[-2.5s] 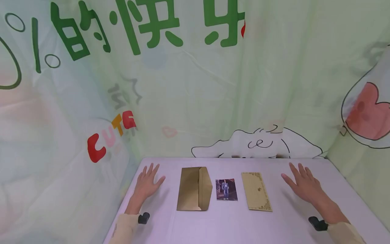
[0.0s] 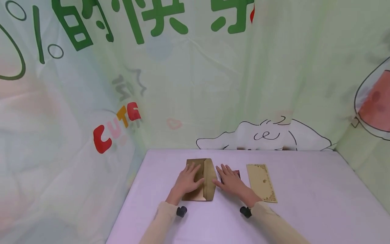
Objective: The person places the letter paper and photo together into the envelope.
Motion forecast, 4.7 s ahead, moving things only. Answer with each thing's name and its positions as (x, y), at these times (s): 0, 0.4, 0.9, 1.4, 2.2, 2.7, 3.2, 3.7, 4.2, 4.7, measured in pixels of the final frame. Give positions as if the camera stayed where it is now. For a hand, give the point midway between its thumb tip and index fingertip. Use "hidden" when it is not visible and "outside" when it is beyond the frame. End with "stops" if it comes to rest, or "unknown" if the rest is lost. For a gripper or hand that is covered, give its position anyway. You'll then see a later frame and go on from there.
left hand: (211, 171) (214, 173) (212, 174) (210, 179) stops
right hand: (224, 174) (217, 177) (217, 178) (217, 177) (217, 176) (217, 176) (217, 176) (228, 174) (246, 172) (245, 173)

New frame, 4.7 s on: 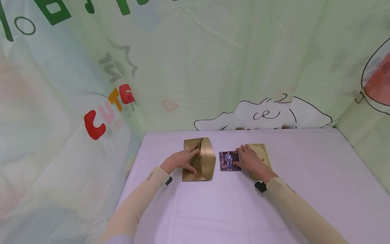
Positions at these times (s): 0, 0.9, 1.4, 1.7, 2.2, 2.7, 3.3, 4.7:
small purple photo: (230, 161) (226, 157) (214, 158) (209, 159) (205, 160) (203, 161) (202, 163) hidden
right hand: (244, 155) (242, 148) (230, 149) (224, 150) (217, 150) (214, 152) (211, 154) (220, 151)

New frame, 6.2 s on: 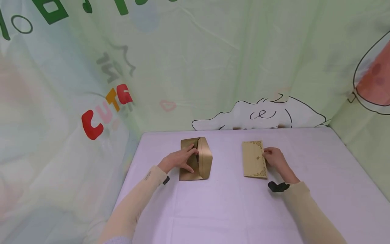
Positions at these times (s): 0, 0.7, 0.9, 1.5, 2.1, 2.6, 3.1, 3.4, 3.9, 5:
folded beige letter paper: (254, 159) (235, 155) (226, 156) (210, 157) (203, 158) (201, 159) stops
right hand: (272, 152) (252, 148) (243, 148) (226, 149) (217, 151) (213, 151) (212, 151) stops

